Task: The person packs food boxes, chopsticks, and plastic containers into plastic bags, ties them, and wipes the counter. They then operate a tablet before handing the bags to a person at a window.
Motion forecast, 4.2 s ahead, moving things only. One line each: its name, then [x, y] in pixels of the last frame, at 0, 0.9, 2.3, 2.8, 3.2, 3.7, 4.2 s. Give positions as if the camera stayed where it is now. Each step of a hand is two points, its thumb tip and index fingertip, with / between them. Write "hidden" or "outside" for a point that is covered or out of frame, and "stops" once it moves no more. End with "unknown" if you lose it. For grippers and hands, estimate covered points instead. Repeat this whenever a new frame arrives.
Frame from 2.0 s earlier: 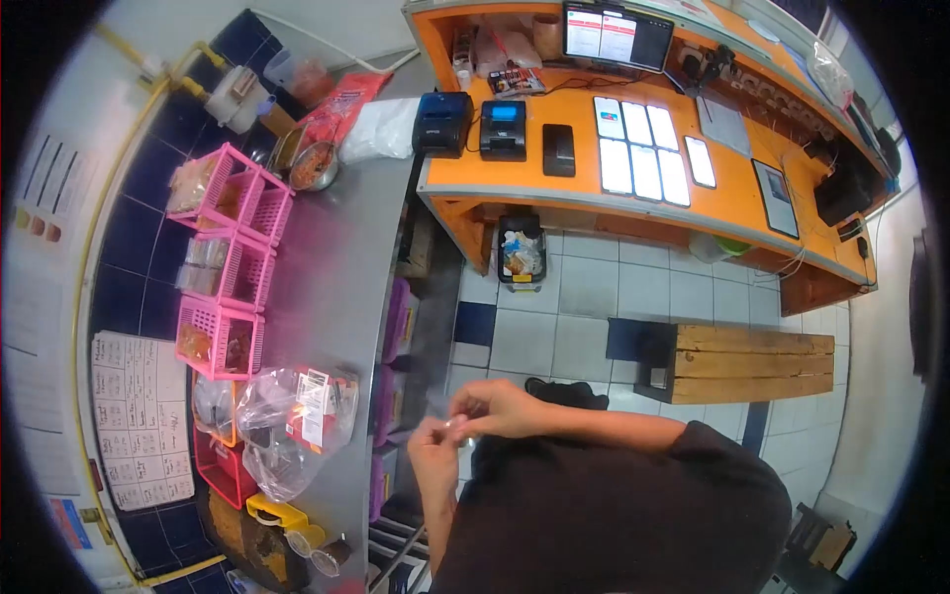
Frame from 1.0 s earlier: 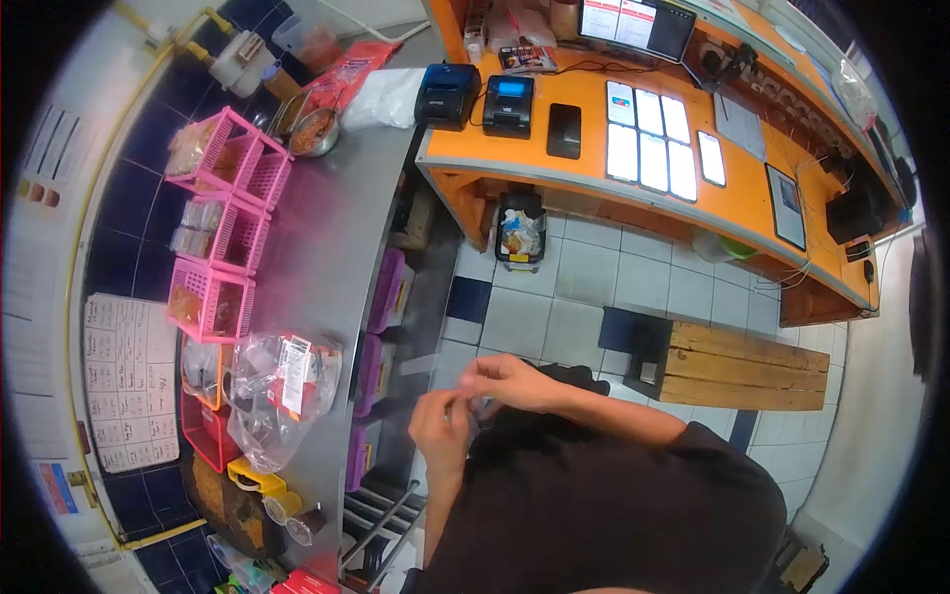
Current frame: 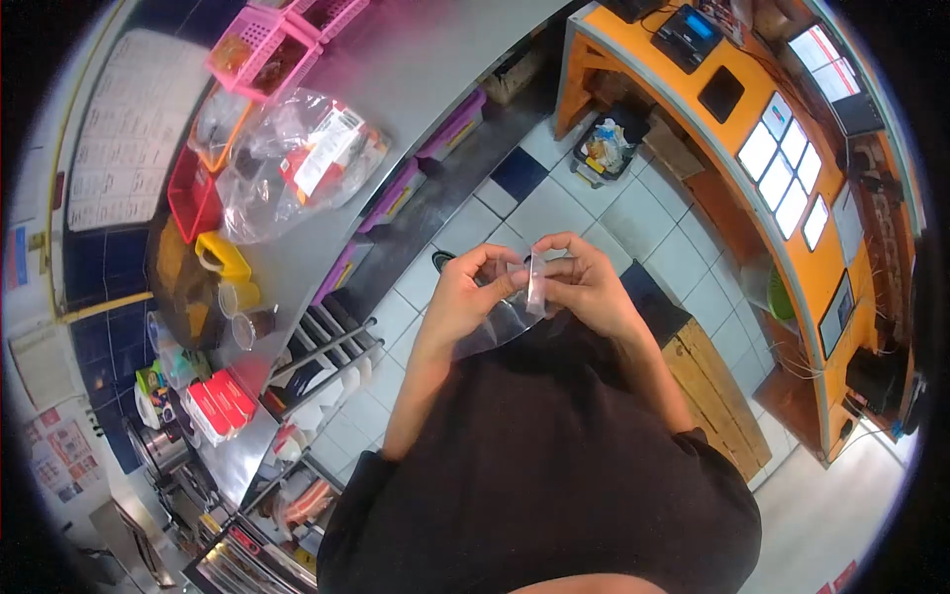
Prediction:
small clear plastic bag: [512, 297] [515, 248] [496, 279] [556, 279] [530, 281] [514, 286] [466, 294]
left hand: [526, 282]/[519, 262] [475, 258]/[466, 267] [473, 285]/[463, 271] [441, 255]/[402, 235] [461, 242]/[471, 250] [528, 309]/[507, 302] [443, 279]/[439, 275]
right hand: [535, 281]/[536, 254] [550, 246]/[559, 221] [521, 261]/[524, 243] [592, 253]/[594, 243] [600, 232]/[601, 228] [505, 263]/[513, 251] [487, 287]/[480, 266]

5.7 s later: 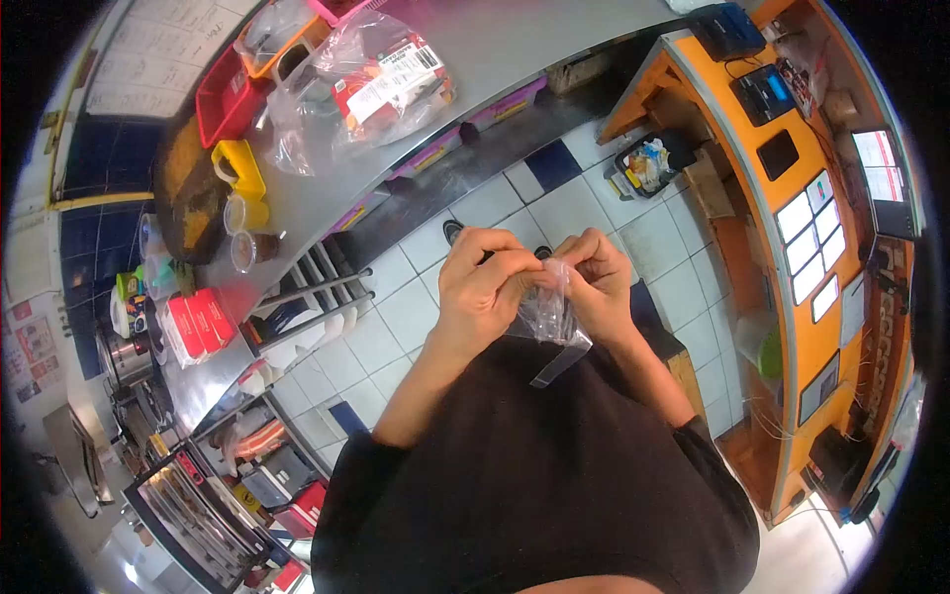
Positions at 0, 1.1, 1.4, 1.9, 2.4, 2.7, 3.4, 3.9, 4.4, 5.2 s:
small clear plastic bag: [549, 312] [554, 247] [526, 243] [483, 215] [302, 214] [256, 211] [249, 183] [236, 201] [243, 195] [257, 185]
left hand: [545, 274]/[535, 263] [508, 254]/[490, 293] [498, 238]/[483, 276] [450, 230]/[441, 253] [283, 210]/[261, 213] [251, 214]/[237, 224] [256, 199]/[244, 210] [222, 206]/[212, 196] [209, 222]/[201, 220] [244, 221]/[243, 186]
right hand: [551, 266]/[561, 266] [584, 236]/[612, 272] [559, 223]/[579, 246] [520, 191]/[541, 216] [329, 199]/[312, 194] [260, 187]/[252, 169] [250, 174]/[238, 167] [266, 188]/[238, 199] [251, 180]/[232, 161] [260, 147]/[265, 132]

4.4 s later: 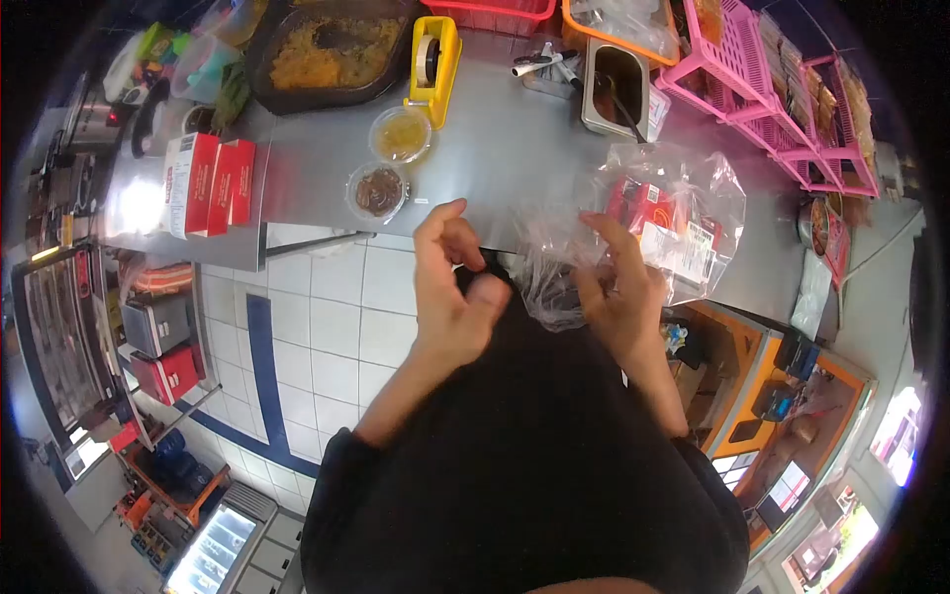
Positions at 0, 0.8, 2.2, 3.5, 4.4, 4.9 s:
small clear plastic bag: [557, 267] [569, 264] [434, 258] [541, 235] [521, 219] [505, 212]
lidded cup of dark drink: [378, 192] [378, 192] [378, 192] [511, 219] [520, 223] [501, 211]
left hand: [493, 255]/[464, 214] [540, 312]/[551, 239] [403, 258]/[397, 221] [513, 228]/[513, 204] [493, 197]/[533, 196] [479, 193]/[471, 195]
right hand: [579, 263]/[588, 215] [599, 212]/[608, 190] [473, 272]/[448, 232] [520, 272]/[555, 217] [505, 249]/[535, 193] [501, 229]/[524, 173]

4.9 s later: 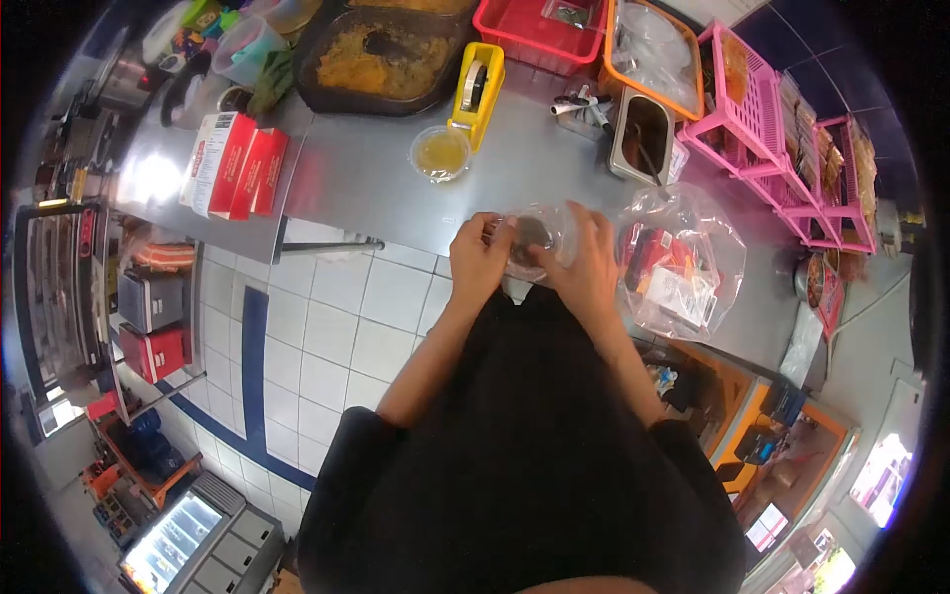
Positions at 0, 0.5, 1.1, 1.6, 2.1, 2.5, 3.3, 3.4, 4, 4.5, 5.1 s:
small clear plastic bag: [534, 242] [535, 242] [548, 241] [510, 247] [517, 239] [524, 245] [534, 242] [538, 243] [543, 252] [544, 244] [539, 239]
lidded cup of yellow drink: [441, 154] [441, 154] [474, 155] [566, 218] [546, 255] [546, 235] [545, 240] [545, 240] [527, 267] stops
left hand: [512, 221]/[502, 221] [478, 192]/[468, 193] [505, 175]/[398, 92] [501, 233]/[479, 206] [494, 225]/[502, 218] [507, 260]/[502, 245] [502, 244]/[496, 218] [499, 245]/[493, 219] [488, 236]/[483, 219] [561, 243]/[551, 243] [515, 173]/[532, 173]
right hand: [529, 257]/[558, 207] [578, 229]/[590, 245] [594, 239]/[598, 210] [614, 217]/[581, 196] [551, 259]/[559, 222] [544, 241]/[574, 207] [576, 214]/[597, 197] [575, 215]/[588, 202] [613, 213]/[630, 161] [544, 230]/[561, 207] [569, 206]/[568, 176]

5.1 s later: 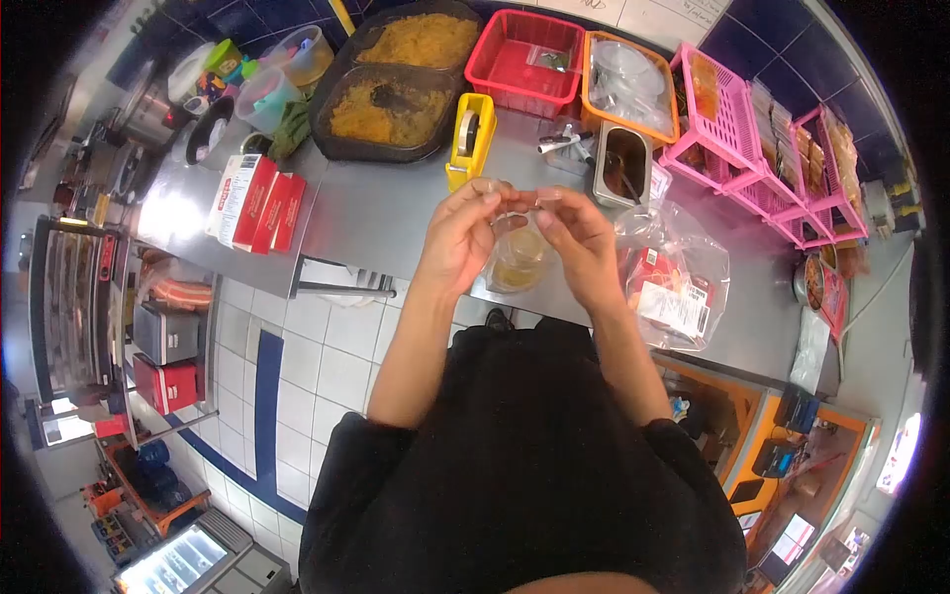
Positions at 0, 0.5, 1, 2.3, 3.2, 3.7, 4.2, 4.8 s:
small clear plastic bag: [517, 249] [517, 256] [516, 255] [506, 258] [489, 268] [492, 269] [497, 268] [504, 262]
left hand: [492, 194]/[506, 194] [520, 214]/[511, 190] [504, 213]/[511, 203] [472, 283]/[467, 280] [481, 257]/[455, 228] [484, 252]/[456, 221] [475, 252]/[448, 229] [472, 270]/[454, 257]
right hand: [541, 220]/[537, 194] [538, 204]/[525, 204] [531, 194]/[525, 203] [561, 200]/[574, 181] [488, 262]/[491, 248] [491, 261]/[498, 253] [497, 257]/[502, 256] [534, 233]/[541, 220]

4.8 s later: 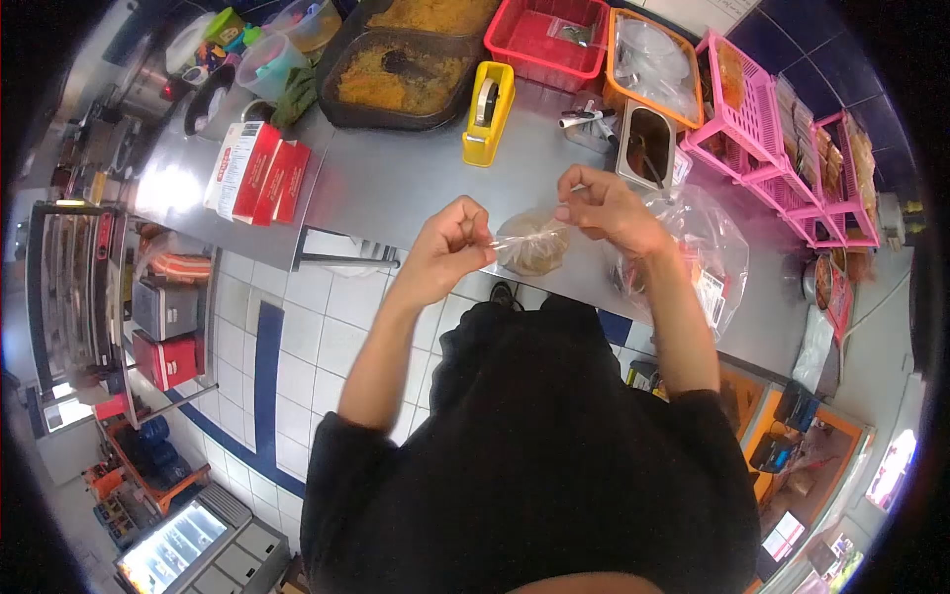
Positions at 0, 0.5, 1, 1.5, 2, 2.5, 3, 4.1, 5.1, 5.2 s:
large clear bag of red food boxes: [695, 267] [695, 267] [695, 267] [695, 267] [695, 267] [695, 267] [695, 267] [722, 279] [680, 276] [685, 276]
left hand: [496, 249]/[478, 234] [472, 249]/[468, 241] [534, 203]/[539, 188] [508, 184]/[513, 186] [515, 233]/[515, 225] [480, 279]/[472, 271] [579, 276]/[571, 232] [705, 294]/[706, 261] [683, 369]/[687, 354] [649, 358]/[652, 346]
right hand: [564, 213]/[572, 199] [589, 235]/[599, 231] [544, 202]/[539, 201] [538, 237]/[539, 230] [537, 220]/[538, 207] [602, 188]/[617, 187] [736, 258]/[751, 252] [711, 287]/[730, 257] [694, 262]/[693, 250] [700, 261]/[699, 247]

